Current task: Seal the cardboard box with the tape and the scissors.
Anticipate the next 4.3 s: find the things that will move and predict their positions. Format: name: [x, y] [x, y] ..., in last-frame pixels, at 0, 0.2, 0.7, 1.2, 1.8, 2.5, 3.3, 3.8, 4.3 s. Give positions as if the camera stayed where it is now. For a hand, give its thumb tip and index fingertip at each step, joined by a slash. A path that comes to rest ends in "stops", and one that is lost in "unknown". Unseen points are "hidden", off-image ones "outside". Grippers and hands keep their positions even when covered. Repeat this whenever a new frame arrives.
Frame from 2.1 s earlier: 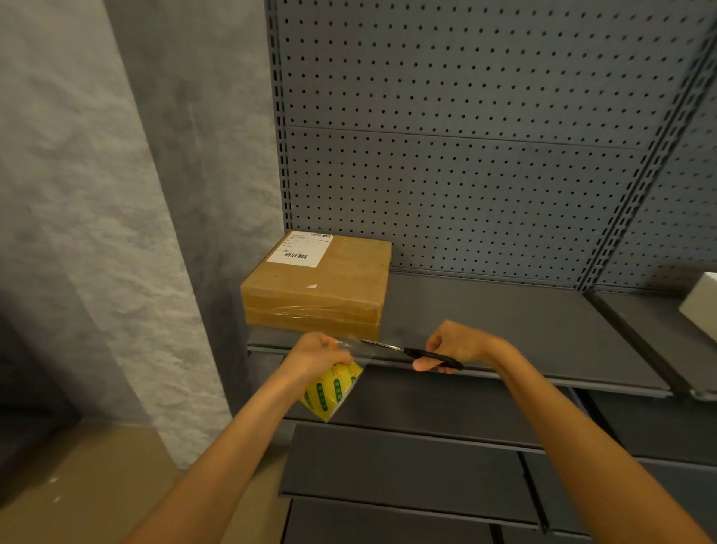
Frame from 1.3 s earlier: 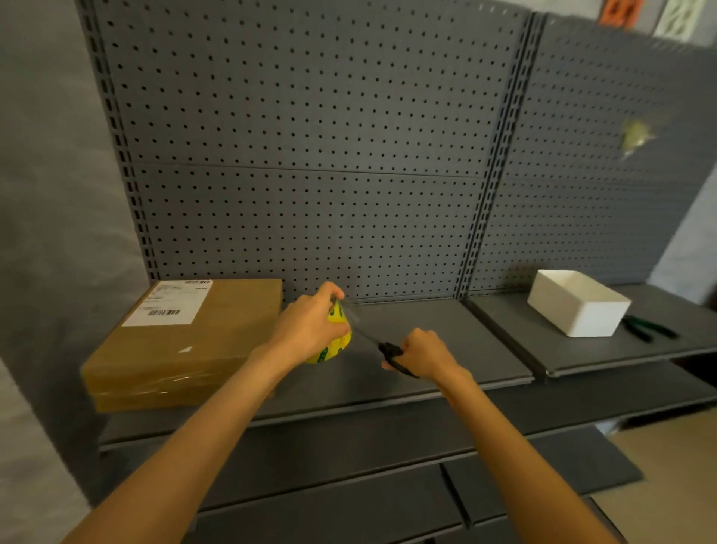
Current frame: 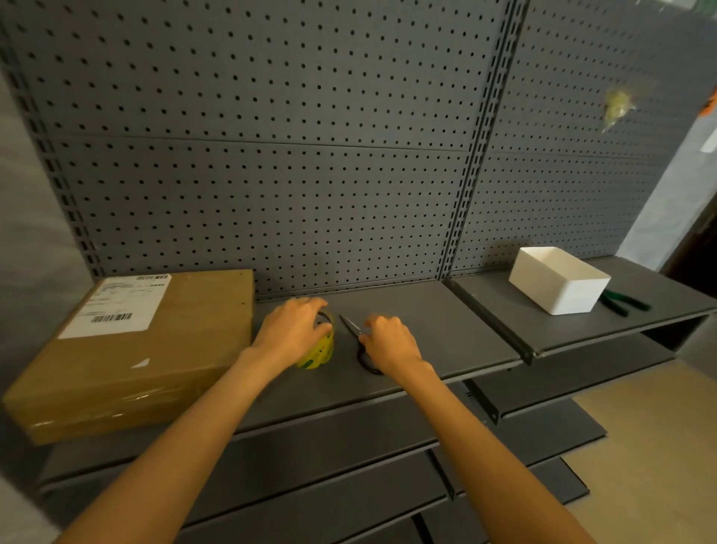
left hand: [330, 319]/[325, 296] [278, 313]/[273, 300] [172, 342]/[163, 340] [166, 354]/[174, 332] [204, 370]/[173, 347] [205, 396]/[170, 349] [207, 396]/[168, 347] [201, 414]/[169, 350] [202, 390]/[171, 328]
right hand: [363, 332]/[372, 327] [343, 322]/[347, 317] [244, 330]/[253, 319] [190, 367]/[207, 341] [205, 399]/[204, 332] [221, 407]/[217, 330] [214, 373]/[266, 335] [181, 381]/[198, 324] [197, 394]/[191, 351]

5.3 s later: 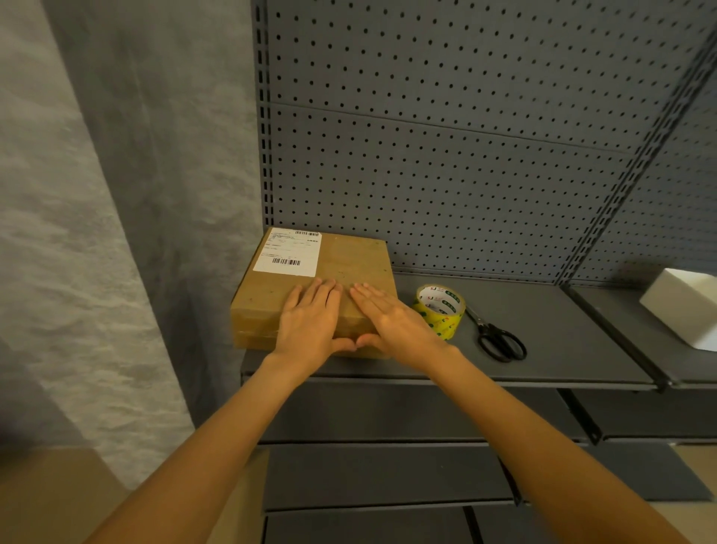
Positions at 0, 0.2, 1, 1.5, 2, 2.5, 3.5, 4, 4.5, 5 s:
roll of clear tape with yellow core: [438, 312] [438, 312] [438, 312] [438, 312] [438, 312] [440, 312] [453, 291] [423, 286] [399, 286] [394, 307]
left hand: [358, 341]/[337, 280] [359, 338]/[340, 275] [356, 339]/[339, 276] [357, 338]/[341, 276] [378, 329]/[363, 271] [411, 308]/[393, 276] [443, 303]/[452, 288] [413, 301]/[418, 283] [387, 311]/[391, 290] [365, 349]/[369, 339]
right hand: [353, 339]/[353, 284] [352, 337]/[360, 275] [358, 331]/[391, 279] [379, 330]/[381, 287] [379, 329]/[382, 290] [444, 307]/[451, 287] [470, 311]/[483, 265] [438, 296]/[447, 265] [415, 297]/[426, 265] [396, 349]/[403, 270]

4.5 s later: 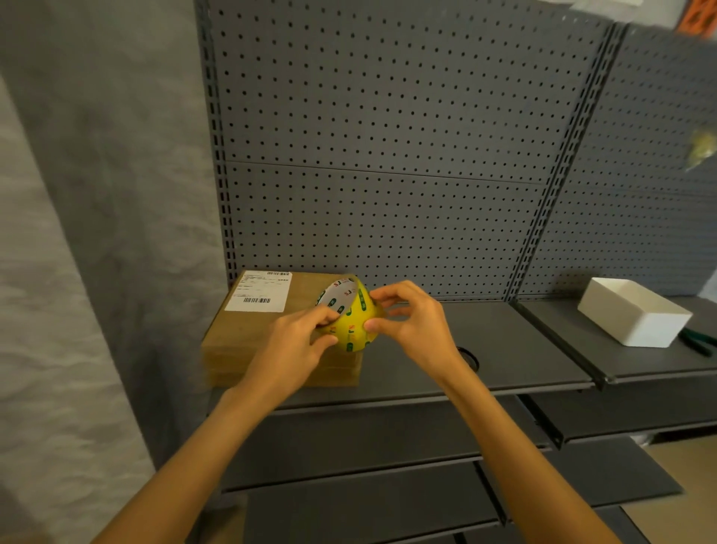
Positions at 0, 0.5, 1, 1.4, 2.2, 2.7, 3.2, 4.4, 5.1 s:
roll of clear tape with yellow core: [348, 314] [344, 334] [338, 344] [339, 350] [330, 345] [339, 350] [343, 352] [330, 337] [330, 339]
left hand: [338, 338]/[341, 319] [321, 376]/[323, 365] [343, 387]/[335, 380] [343, 388]/[337, 379] [341, 378]/[330, 372] [346, 389]/[342, 377] [354, 377]/[347, 366] [343, 367]/[339, 355] [345, 368]/[338, 360]
right hand: [362, 322]/[369, 294] [347, 371]/[350, 299] [337, 385]/[346, 302] [339, 388]/[347, 306] [339, 375]/[344, 326] [341, 390]/[353, 328] [353, 372]/[365, 340] [345, 357]/[361, 326] [348, 357]/[357, 327]

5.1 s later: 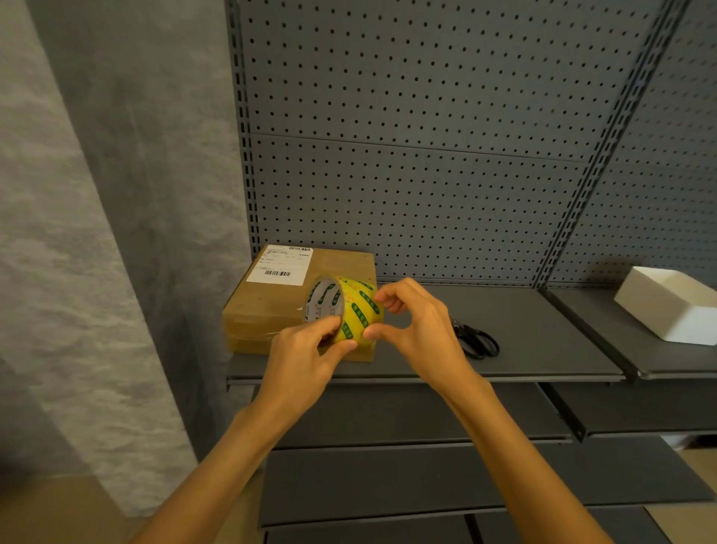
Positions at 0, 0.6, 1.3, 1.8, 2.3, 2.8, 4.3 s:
roll of clear tape with yellow core: [344, 311] [344, 306] [341, 317] [343, 314] [338, 314] [310, 314] [343, 313]
left hand: [357, 340]/[352, 332] [359, 335]/[348, 332] [357, 344]/[350, 336] [357, 343]/[350, 336] [353, 345]/[340, 337] [331, 337]/[319, 335] [346, 309]/[339, 312]
right hand: [361, 330]/[372, 301] [360, 328]/[374, 320] [360, 336]/[378, 313] [361, 334]/[381, 304] [378, 300]/[373, 302] [369, 296]/[367, 302] [348, 280]/[368, 285]

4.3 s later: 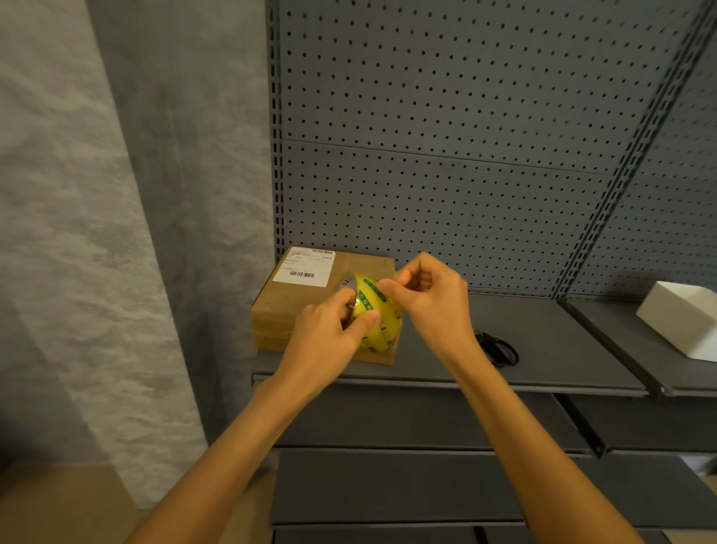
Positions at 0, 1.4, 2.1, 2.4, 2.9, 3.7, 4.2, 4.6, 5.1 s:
roll of clear tape with yellow core: [372, 313] [268, 297] [272, 331] [266, 368] [262, 383] [254, 377] [255, 380] stops
left hand: [375, 310]/[367, 313] [273, 289]/[272, 296] [275, 321]/[276, 327] [271, 329]/[269, 355] [265, 338]/[259, 361] [261, 333]/[258, 356] [261, 337]/[255, 358] stops
right hand: [378, 282]/[397, 288] [277, 233]/[274, 239] [292, 227]/[292, 232] [294, 245]/[293, 251] [283, 275]/[283, 274] [280, 278]/[284, 279] [278, 282]/[296, 276] [289, 280]/[290, 274] [263, 287]/[262, 286]

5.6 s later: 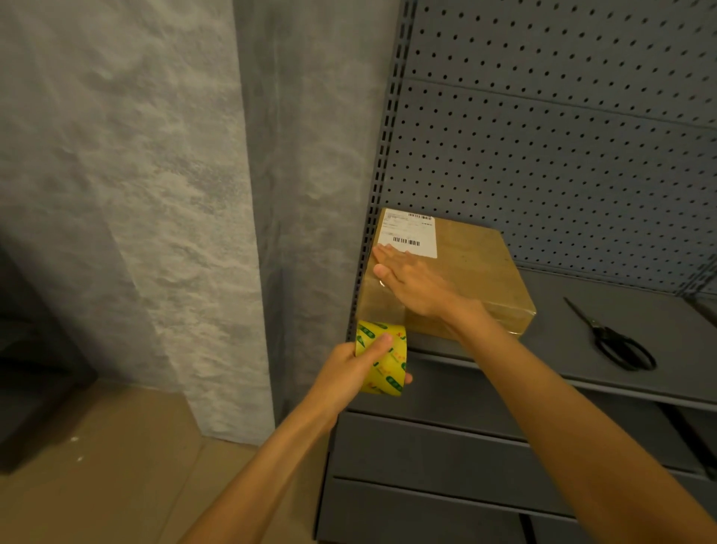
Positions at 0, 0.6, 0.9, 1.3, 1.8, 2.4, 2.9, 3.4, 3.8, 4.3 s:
brown cardboard box with white label: [446, 273] [446, 273] [446, 273] [515, 286] [538, 289] [542, 295] stops
roll of clear tape with yellow core: [381, 359] [372, 389] [383, 393] [448, 398] [474, 404] [492, 407] [486, 408] [483, 407] stops
black-handled scissors: [612, 340] [612, 340] [612, 340] [612, 340] [612, 340] [612, 340] [612, 340] [612, 347] [639, 291] [575, 331]
left hand: [391, 334]/[404, 352] [383, 348]/[391, 375] [392, 352]/[402, 380] [456, 360]/[465, 391] [484, 366]/[490, 398] [507, 370]/[508, 393] [502, 371]/[502, 398] [498, 368]/[496, 394] [498, 371]/[495, 394] [497, 379]/[462, 380]
right hand: [376, 265]/[374, 245] [370, 276]/[374, 245] [377, 281]/[378, 247] [446, 283]/[441, 255] [476, 280]/[466, 258] [523, 267]/[523, 249] [646, 331]/[642, 347] [624, 354]/[639, 357] [651, 308]/[666, 314] [590, 363]/[601, 353]

